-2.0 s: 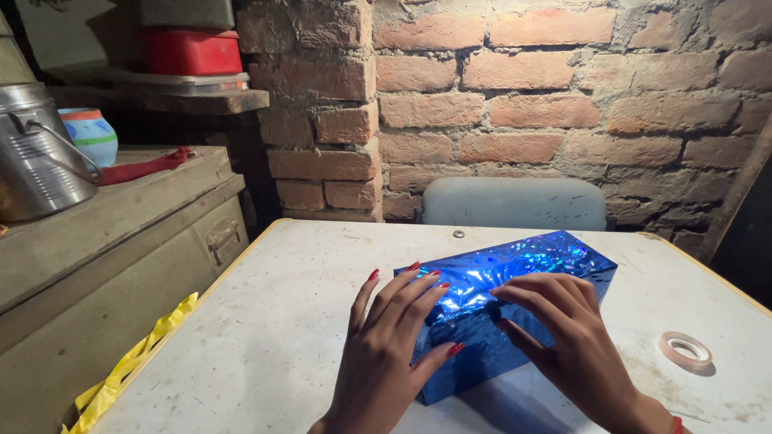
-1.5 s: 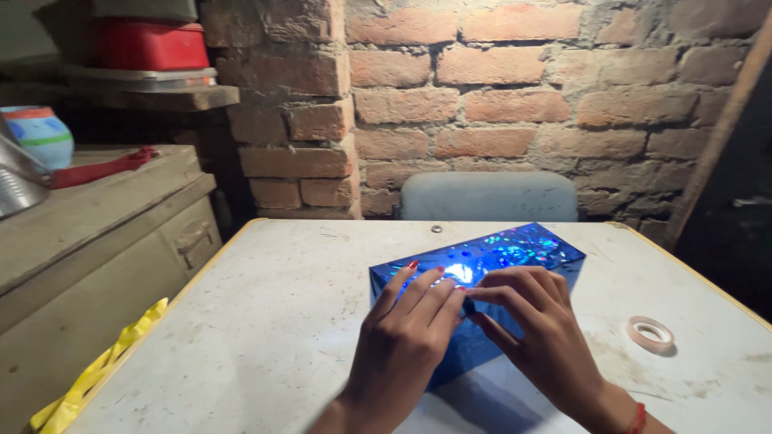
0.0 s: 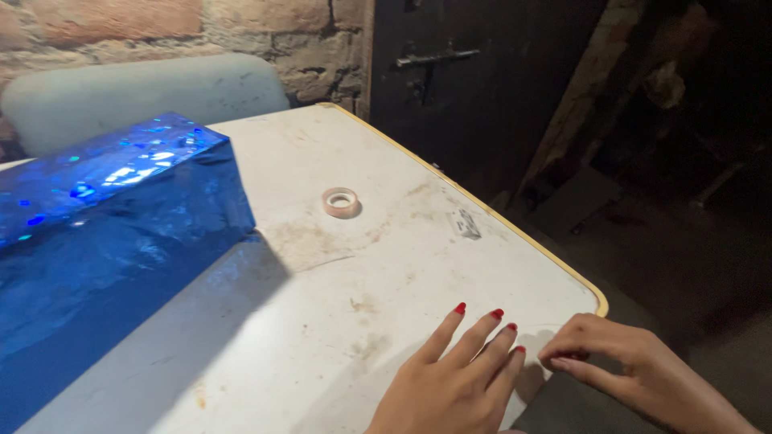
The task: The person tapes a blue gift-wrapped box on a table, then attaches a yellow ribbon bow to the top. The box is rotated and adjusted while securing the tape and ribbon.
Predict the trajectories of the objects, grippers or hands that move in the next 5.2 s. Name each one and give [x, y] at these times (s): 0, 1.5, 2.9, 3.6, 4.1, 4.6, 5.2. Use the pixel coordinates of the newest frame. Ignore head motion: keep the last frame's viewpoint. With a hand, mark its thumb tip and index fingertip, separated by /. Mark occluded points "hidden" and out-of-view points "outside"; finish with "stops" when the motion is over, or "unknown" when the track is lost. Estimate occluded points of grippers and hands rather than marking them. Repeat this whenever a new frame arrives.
small piece of clear tape: hidden [567, 329] [199, 254] [147, 226] [66, 255] [58, 256] hidden
left hand: [514, 408]/[510, 353] [565, 391]/[538, 324] [160, 276]/[164, 268] [69, 283]/[5, 219] outside outside outside
right hand: [555, 372]/[541, 357] [589, 336]/[591, 326] [227, 280]/[232, 251] [173, 228]/[176, 225] [88, 268]/[78, 247] [80, 263]/[75, 244] [32, 265]/outside

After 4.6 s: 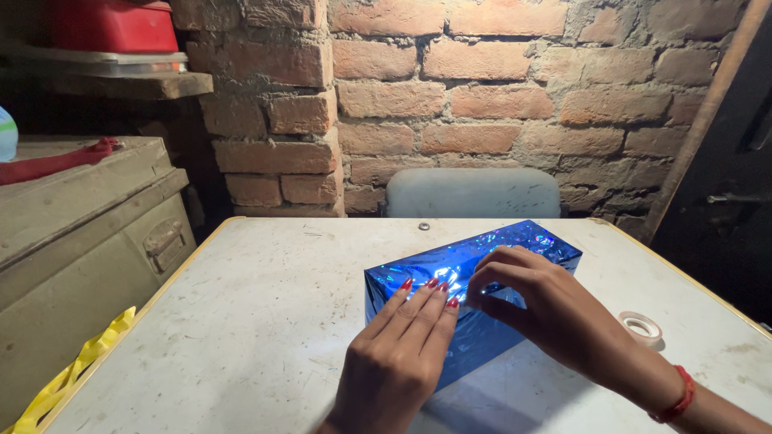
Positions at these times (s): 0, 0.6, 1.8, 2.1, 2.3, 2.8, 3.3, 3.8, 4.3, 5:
left hand: [441, 324]/[448, 302] [439, 324]/[443, 305] [445, 353]/[392, 259] [437, 365]/[376, 270] [418, 361]/[361, 275] [433, 370]/[403, 285] [471, 311]/[461, 294] [475, 307]/[463, 294] [466, 318]/[456, 278] [467, 308]/[460, 292]
right hand: [476, 309]/[473, 296] [460, 302]/[456, 243] [461, 313]/[462, 295] [465, 320]/[463, 285] [466, 317]/[462, 293] [498, 314]/[499, 275] [519, 300]/[513, 271] [550, 278]/[539, 254] [580, 274]/[571, 225] [528, 296]/[521, 266]

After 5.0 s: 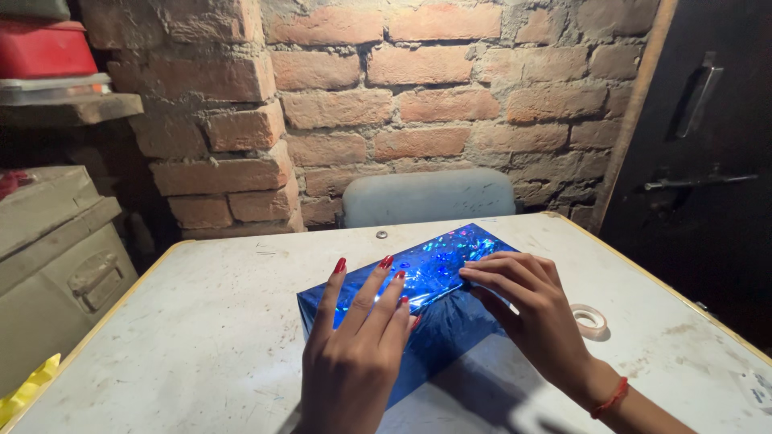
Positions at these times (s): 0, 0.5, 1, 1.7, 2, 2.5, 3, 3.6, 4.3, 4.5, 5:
left hand: [409, 322]/[402, 305] [407, 331]/[402, 283] [404, 360]/[387, 276] [347, 400]/[337, 344] [344, 404]/[337, 341] [342, 403]/[338, 348] [331, 400]/[323, 339] [348, 419]/[339, 353] [341, 421]/[327, 357] [349, 424]/[337, 372] outside
right hand: [472, 301]/[462, 272] [464, 296]/[454, 275] [411, 327]/[410, 307] [433, 347]/[416, 296] [438, 353]/[417, 296] [438, 360]/[417, 294] [451, 364]/[428, 295] [449, 363]/[425, 292] [453, 367]/[436, 296] [470, 370]/[452, 305] [627, 432]/[610, 360]

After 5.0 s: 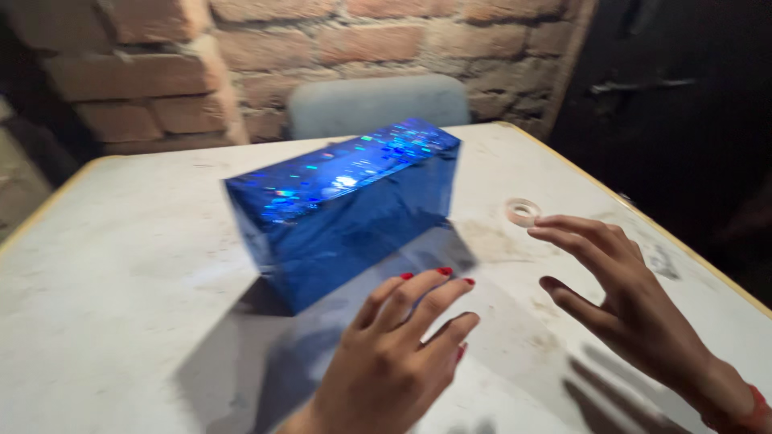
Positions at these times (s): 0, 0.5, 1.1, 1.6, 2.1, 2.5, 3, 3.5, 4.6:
left hand: [456, 351]/[468, 316] [619, 428]/[628, 402] outside/[660, 424] outside/[643, 433] outside/[633, 430] outside/[653, 427] outside/[645, 417] outside/[652, 414] outside/[651, 420]
right hand: [545, 297]/[536, 238] [741, 398]/[738, 363] outside outside outside outside outside outside/[733, 431] outside

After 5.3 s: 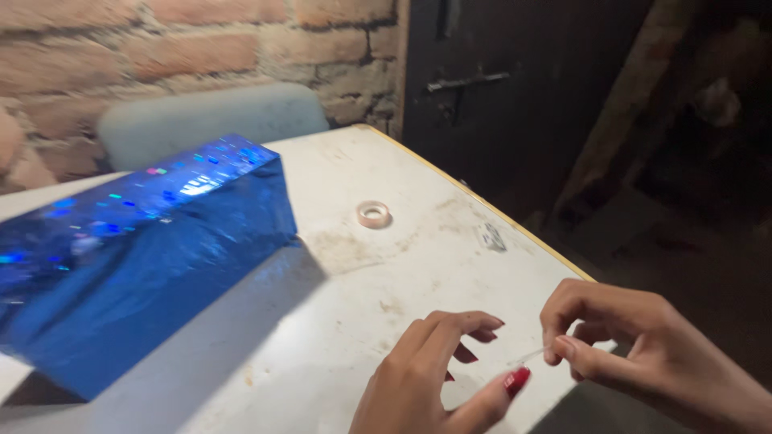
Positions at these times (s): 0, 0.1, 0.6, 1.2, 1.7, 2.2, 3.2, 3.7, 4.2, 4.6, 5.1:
small piece of clear tape: [528, 357] [486, 347] [285, 309] [101, 315] [5, 303] [8, 301] hidden hidden hidden hidden hidden
left hand: [508, 385]/[490, 331] [479, 373]/[459, 330] [258, 330]/[250, 331] [57, 335]/[68, 325] outside/[25, 328] outside/[25, 333] outside outside outside outside outside
right hand: [557, 358]/[558, 346] [516, 343]/[526, 339] [312, 307]/[311, 294] [111, 303]/[126, 306] outside/[31, 288] outside/[38, 282] [75, 267]/[85, 227] [107, 267]/[63, 232] [112, 274]/[70, 236] [109, 273]/[65, 235] [133, 284]/[52, 236]

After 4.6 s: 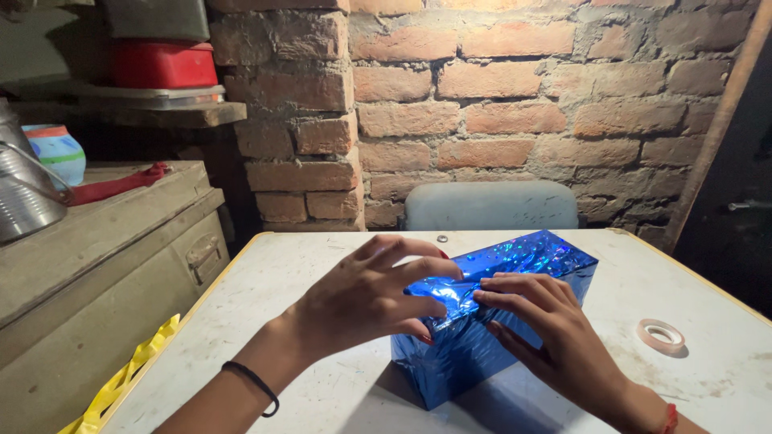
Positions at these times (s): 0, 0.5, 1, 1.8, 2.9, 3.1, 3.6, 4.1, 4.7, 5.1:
blue gift-wrapped box: [490, 313] [490, 313] [490, 313] [490, 313] [493, 317] [487, 314] [483, 318] [472, 312] [461, 312] [452, 309]
left hand: [418, 352]/[432, 319] [414, 368]/[446, 303] [429, 372]/[432, 307] [436, 336]/[423, 323] [417, 332]/[426, 306] [421, 333]/[430, 294] [447, 355]/[365, 268] [437, 347]/[362, 267] [365, 278]/[342, 263] [348, 274]/[345, 279]
right hand: [489, 331]/[476, 296] [494, 343]/[472, 296] [492, 350]/[469, 295] [551, 319]/[560, 257] [564, 310]/[588, 247] [559, 312]/[586, 249] [600, 285]/[553, 290] [594, 288]/[563, 284] [608, 312]/[570, 299] [588, 342]/[573, 307]

